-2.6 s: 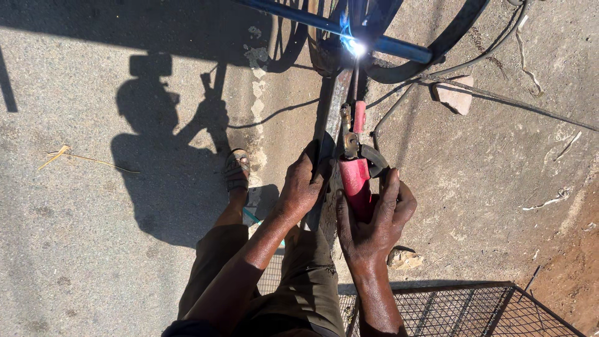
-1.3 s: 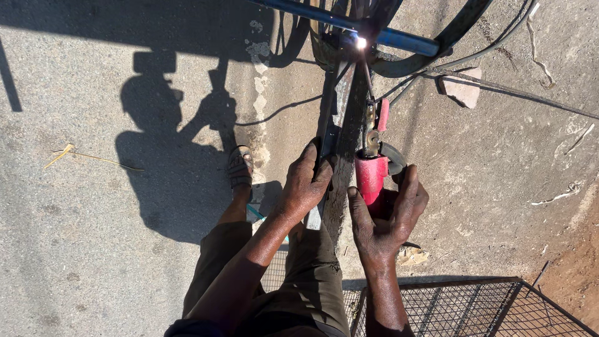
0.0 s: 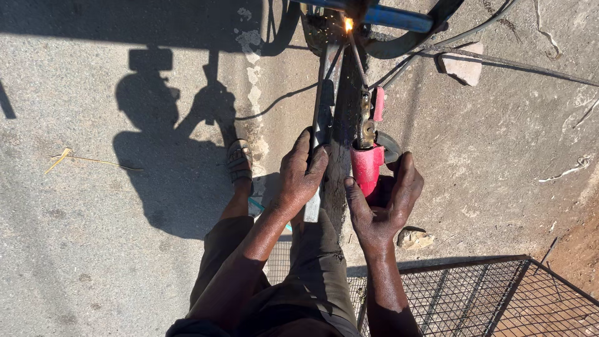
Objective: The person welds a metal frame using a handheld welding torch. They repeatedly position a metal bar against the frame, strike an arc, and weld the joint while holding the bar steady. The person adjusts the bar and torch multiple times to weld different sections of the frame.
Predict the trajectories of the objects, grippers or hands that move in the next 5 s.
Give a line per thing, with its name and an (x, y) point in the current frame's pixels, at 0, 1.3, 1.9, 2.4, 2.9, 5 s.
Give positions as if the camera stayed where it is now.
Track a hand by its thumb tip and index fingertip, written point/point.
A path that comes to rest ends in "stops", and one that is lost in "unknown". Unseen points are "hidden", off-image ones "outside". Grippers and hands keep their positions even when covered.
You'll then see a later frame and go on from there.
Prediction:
red-handled welding electrode holder: (367, 154) (373, 153) (368, 148) (415, 193) (414, 214) (416, 215)
square metal bar: (324, 117) (324, 113) (322, 113) (315, 117) (309, 121) hidden
right hand: (349, 180)/(410, 155) (353, 179)/(414, 153) (349, 174)/(408, 148) (402, 206)/(426, 192) (415, 205)/(409, 205) (419, 220)/(417, 209)

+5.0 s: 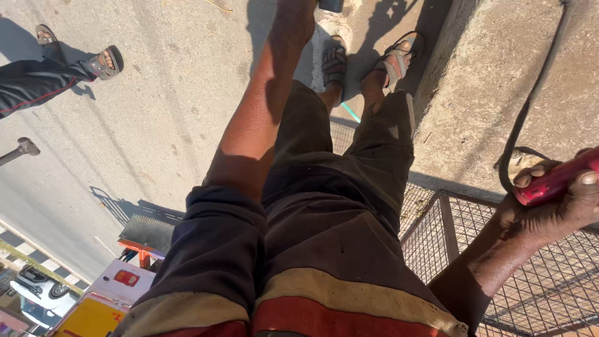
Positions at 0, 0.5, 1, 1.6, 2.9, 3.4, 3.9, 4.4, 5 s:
red-handled welding electrode holder: (576, 170) (552, 152) (537, 76) outside outside outside outside outside outside
right hand: (577, 177)/(586, 161) (546, 156)/(563, 148) (491, 101)/(539, 73) outside outside outside outside outside outside

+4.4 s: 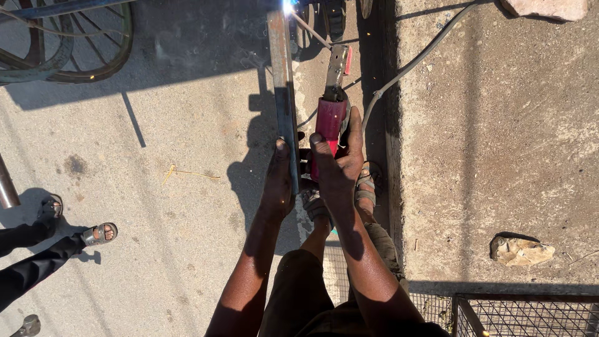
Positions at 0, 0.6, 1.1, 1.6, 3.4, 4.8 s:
red-handled welding electrode holder: (331, 111) (334, 110) (332, 109) (338, 109) (377, 106) (337, 91)
square metal bar: (284, 98) (286, 97) (286, 98) (287, 97) (278, 135) (284, 81)
left hand: (276, 146)/(302, 135) (280, 145)/(304, 137) (278, 148)/(303, 138) (278, 148)/(304, 138) (272, 99)/(265, 99) (297, 122)/(287, 113)
right hand: (315, 140)/(353, 110) (318, 139)/(355, 110) (315, 140)/(355, 110) (319, 140)/(358, 110) (371, 125)/(396, 102) (327, 115)/(358, 92)

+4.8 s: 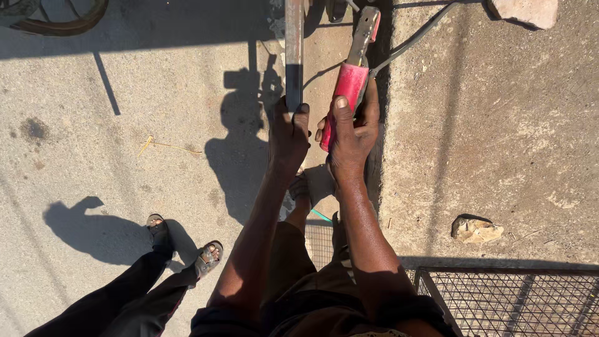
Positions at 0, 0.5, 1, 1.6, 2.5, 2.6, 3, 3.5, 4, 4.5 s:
red-handled welding electrode holder: (352, 78) (401, 103) (366, 92) (349, 89) (353, 93) (352, 93) (349, 90) (361, 91) (352, 89) (349, 92)
square metal bar: (294, 61) (298, 121) (293, 130) (297, 90) (297, 78) stops
left hand: (304, 105)/(291, 95) (295, 9)/outside (290, 99)/(275, 89) (306, 120)/(292, 107) (308, 130)/(300, 123) (308, 129)/(301, 123) (309, 128)/(299, 122) (309, 128)/(302, 122) stops
right hand: (342, 102)/(368, 81) (394, 122)/(418, 104) (358, 116)/(387, 89) (340, 111)/(373, 84) (346, 115)/(372, 92) (345, 115)/(370, 91) (342, 112)/(369, 90) (352, 115)/(376, 92) (346, 111)/(371, 89) (340, 114)/(367, 92)

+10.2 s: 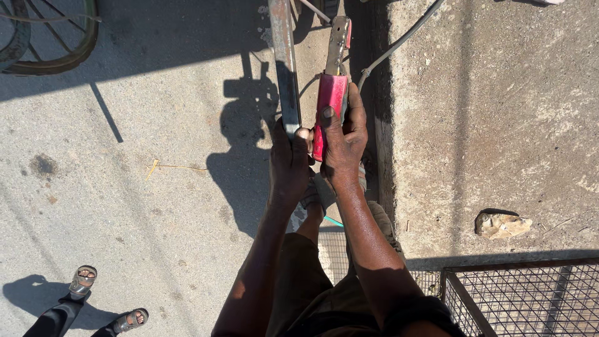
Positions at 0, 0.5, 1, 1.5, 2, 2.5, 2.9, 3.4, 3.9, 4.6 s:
red-handled welding electrode holder: (333, 87) (330, 86) (329, 85) (332, 85) (329, 81) (334, 82) (329, 80) (327, 79) (368, 110) (421, 241)
square metal bar: (286, 77) (288, 78) (288, 78) (289, 79) (288, 76) (288, 76) (288, 77) (288, 77) (279, 89) (306, 109)
left hand: (302, 131)/(293, 117) (303, 133)/(293, 115) (301, 134)/(291, 115) (299, 136)/(288, 117) (301, 136)/(292, 120) (302, 132)/(293, 122) (301, 132)/(288, 116) (301, 134)/(290, 115) (296, 137)/(287, 123) (299, 171)/(285, 147)
right hand: (329, 113)/(350, 87) (324, 110)/(348, 84) (325, 110)/(347, 85) (328, 111)/(351, 85) (323, 107)/(349, 82) (328, 107)/(352, 83) (322, 107)/(349, 80) (319, 107)/(349, 80) (366, 134)/(377, 112) (415, 255)/(410, 246)

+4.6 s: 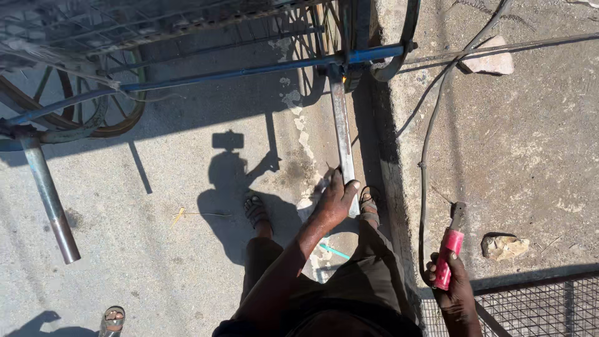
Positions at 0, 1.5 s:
red-handled welding electrode holder: (452, 242) (301, 219)
square metal bar: (343, 140) (416, 203)
left hand: (352, 185)/(336, 168) (263, 118)/(255, 108)
right hand: (450, 254)/(443, 249) (300, 227)/(296, 220)

